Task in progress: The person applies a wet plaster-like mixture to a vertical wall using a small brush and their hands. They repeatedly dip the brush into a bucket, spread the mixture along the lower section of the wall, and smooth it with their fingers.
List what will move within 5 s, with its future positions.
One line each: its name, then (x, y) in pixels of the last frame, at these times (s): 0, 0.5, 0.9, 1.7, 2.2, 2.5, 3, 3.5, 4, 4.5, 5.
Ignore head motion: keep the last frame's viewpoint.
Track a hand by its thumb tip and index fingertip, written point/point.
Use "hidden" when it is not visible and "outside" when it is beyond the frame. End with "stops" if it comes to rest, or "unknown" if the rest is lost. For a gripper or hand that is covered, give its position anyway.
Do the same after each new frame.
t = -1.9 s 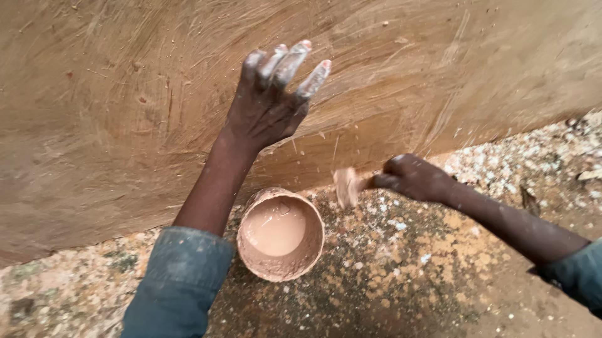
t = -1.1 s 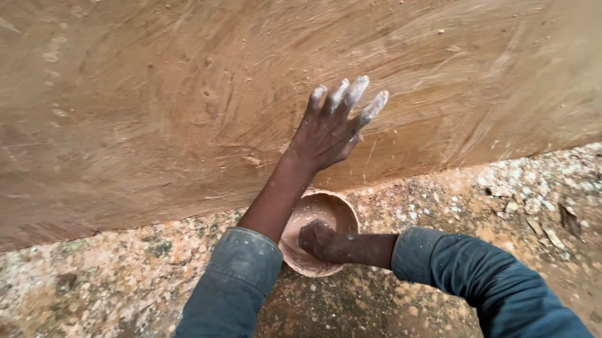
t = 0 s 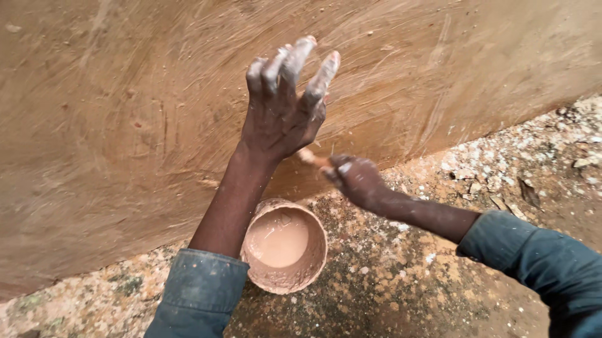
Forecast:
small plaster-coated paintbrush: (313, 160) (473, 111) (365, 142) (428, 115) (465, 119) (317, 156) (414, 111) (476, 150) (314, 258) (299, 245) (321, 231)
left hand: (315, 92)/(330, 63) (350, 103)/(362, 65) (347, 125)/(359, 88) (341, 130)/(347, 93) (342, 132)/(339, 118) (340, 106)/(321, 113) (299, 148)/(288, 146) (275, 249)/(278, 231) (218, 287)/(218, 277) (237, 285)/(238, 276) (224, 255)/(225, 244)
right hand: (324, 170)/(328, 168) (477, 123)/(479, 129) (373, 160)/(372, 160) (443, 119)/(436, 119) (469, 123)/(464, 126) (333, 162)/(326, 167) (427, 124)/(419, 121) (492, 198)/(481, 192) (339, 262)/(349, 262) (302, 252)/(307, 264) (358, 237)/(352, 246)

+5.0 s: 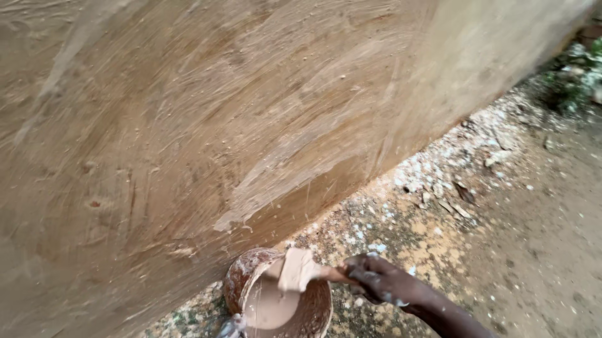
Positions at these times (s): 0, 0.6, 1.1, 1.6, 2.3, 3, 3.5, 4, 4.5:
small plaster-coated paintbrush: (307, 271) (288, 211) (395, 172) (273, 250) (297, 213) (385, 173) (373, 180) (360, 186) (312, 242)
left hand: (199, 332)/(198, 318) (240, 317)/(230, 293) (286, 276)/(274, 260) (349, 301)/(314, 271) (336, 286)/(298, 254) (311, 282)/(283, 243) (345, 226)/(328, 189) (326, 233)/(308, 199) (319, 233)/(303, 207)
right hand: (346, 267)/(342, 278) (310, 215)/(302, 226) (395, 189)/(384, 195) (293, 249)/(289, 251) (317, 221)/(314, 235) (388, 188)/(375, 193) (316, 237)/(316, 230) (365, 209)/(356, 213) (315, 247)/(314, 253)

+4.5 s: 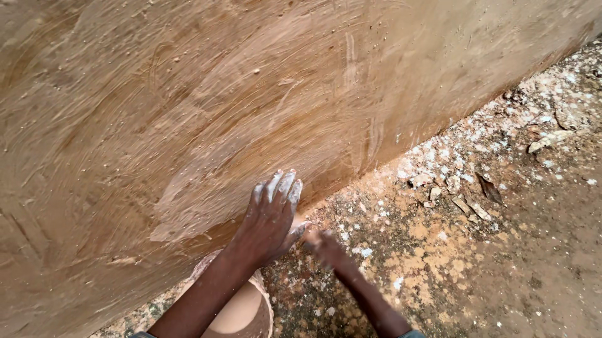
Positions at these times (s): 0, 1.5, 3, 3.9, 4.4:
small plaster-coated paintbrush: (309, 233) (361, 186) (283, 254) (285, 254) (385, 182)
left hand: (300, 232)/(287, 203) (299, 231)/(289, 197) (278, 236)/(275, 214) (275, 227)/(284, 219) (263, 222)/(270, 217)
right hand: (311, 239)/(312, 244) (365, 206)/(355, 213) (297, 246)/(299, 263) (293, 251)/(291, 246) (373, 201)/(363, 212)

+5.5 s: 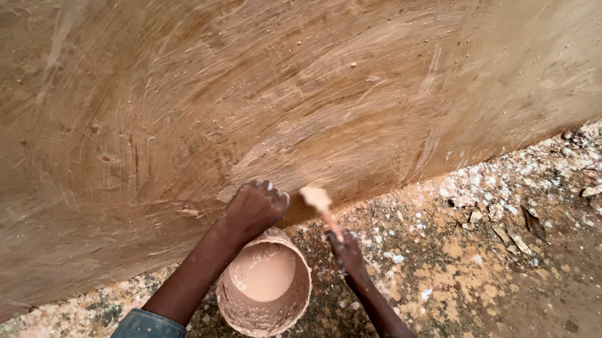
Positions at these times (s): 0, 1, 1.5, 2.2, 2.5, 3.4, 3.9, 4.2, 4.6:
small plaster-coated paintbrush: (323, 207) (298, 223) (327, 203) (321, 199) (316, 200) (298, 297) (274, 276) (299, 281) (308, 231)
left hand: (271, 199)/(275, 193) (274, 199)/(253, 192) (293, 191)/(283, 187) (343, 249)/(319, 206) (338, 254)/(316, 205) (223, 216)/(224, 211) (231, 230)/(236, 225) (229, 222)/(231, 197) (245, 188)/(249, 174)
right hand: (330, 229)/(332, 230) (324, 236)/(322, 238) (346, 219)/(342, 224) (360, 231)/(338, 235) (351, 232)/(330, 241) (322, 313)/(338, 318) (278, 283)/(282, 291) (317, 300)/(332, 310) (347, 251)/(340, 248)

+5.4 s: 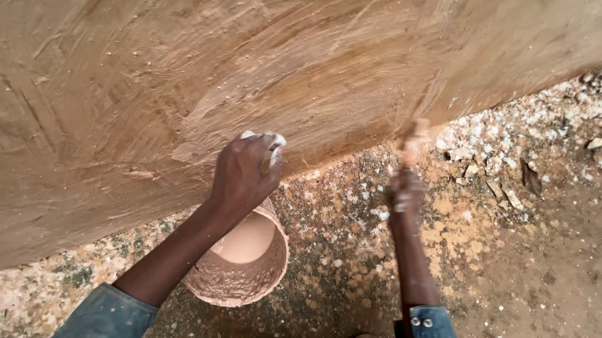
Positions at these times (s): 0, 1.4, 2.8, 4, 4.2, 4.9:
small plaster-coated paintbrush: (412, 148) (320, 200) (368, 151) (262, 219) (259, 224) (324, 188)
left hand: (276, 156)/(277, 139) (331, 162)/(317, 131) (325, 169)/(317, 156) (221, 186)/(220, 178) (218, 194)/(222, 188) (260, 167)/(268, 160)
right hand: (405, 167)/(390, 178) (336, 206)/(323, 211) (376, 168)/(365, 175) (262, 240)/(262, 251) (254, 243)/(256, 251) (354, 201)/(345, 205)

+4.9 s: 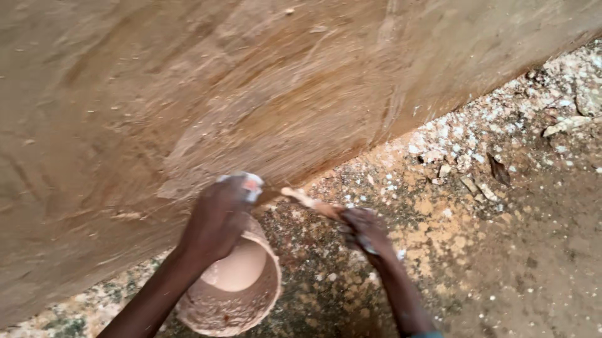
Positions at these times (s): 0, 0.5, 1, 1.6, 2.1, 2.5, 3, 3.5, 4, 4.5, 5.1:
small plaster-coated paintbrush: (312, 204) (398, 161) (311, 228) (336, 180) (374, 174) (312, 194) (363, 173) (273, 224) (397, 187) (280, 217) (262, 276)
left hand: (244, 192)/(252, 184) (278, 204)/(280, 186) (329, 187)/(323, 184) (342, 210)/(327, 195) (336, 210)/(320, 195) (294, 177)/(285, 164) (290, 182)/(274, 181) (280, 181)/(266, 184) (257, 199)/(250, 190) (246, 211)/(232, 201) (233, 200)/(222, 215)
right hand: (342, 213)/(334, 218) (400, 179)/(391, 182) (306, 222)/(307, 228) (346, 205)/(336, 211) (378, 190)/(367, 192) (316, 216)/(310, 224) (365, 190)/(357, 191) (298, 226)/(295, 233) (375, 194)/(367, 193) (297, 232)/(292, 238) (277, 298)/(285, 299)

